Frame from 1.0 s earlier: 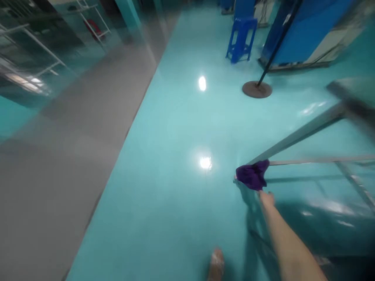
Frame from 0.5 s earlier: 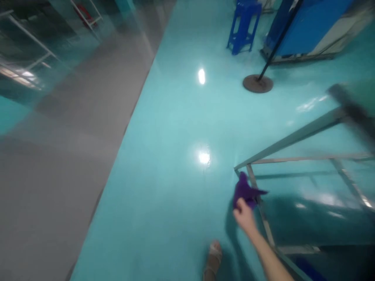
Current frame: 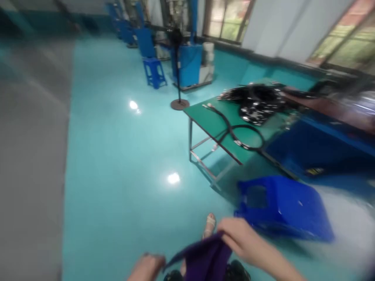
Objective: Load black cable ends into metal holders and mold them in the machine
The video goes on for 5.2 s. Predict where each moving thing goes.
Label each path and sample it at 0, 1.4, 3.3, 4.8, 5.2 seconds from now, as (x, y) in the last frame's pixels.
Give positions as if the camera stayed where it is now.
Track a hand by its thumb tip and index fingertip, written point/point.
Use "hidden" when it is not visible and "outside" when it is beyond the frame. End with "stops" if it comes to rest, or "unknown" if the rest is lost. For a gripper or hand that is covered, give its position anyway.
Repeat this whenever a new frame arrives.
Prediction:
purple cloth: (205, 258) outside (288, 178) hidden hidden
blue plastic stool: (287, 208) (287, 208) (281, 181) hidden hidden
right hand: (222, 238)/(220, 243) outside (310, 200)/(307, 202) unknown

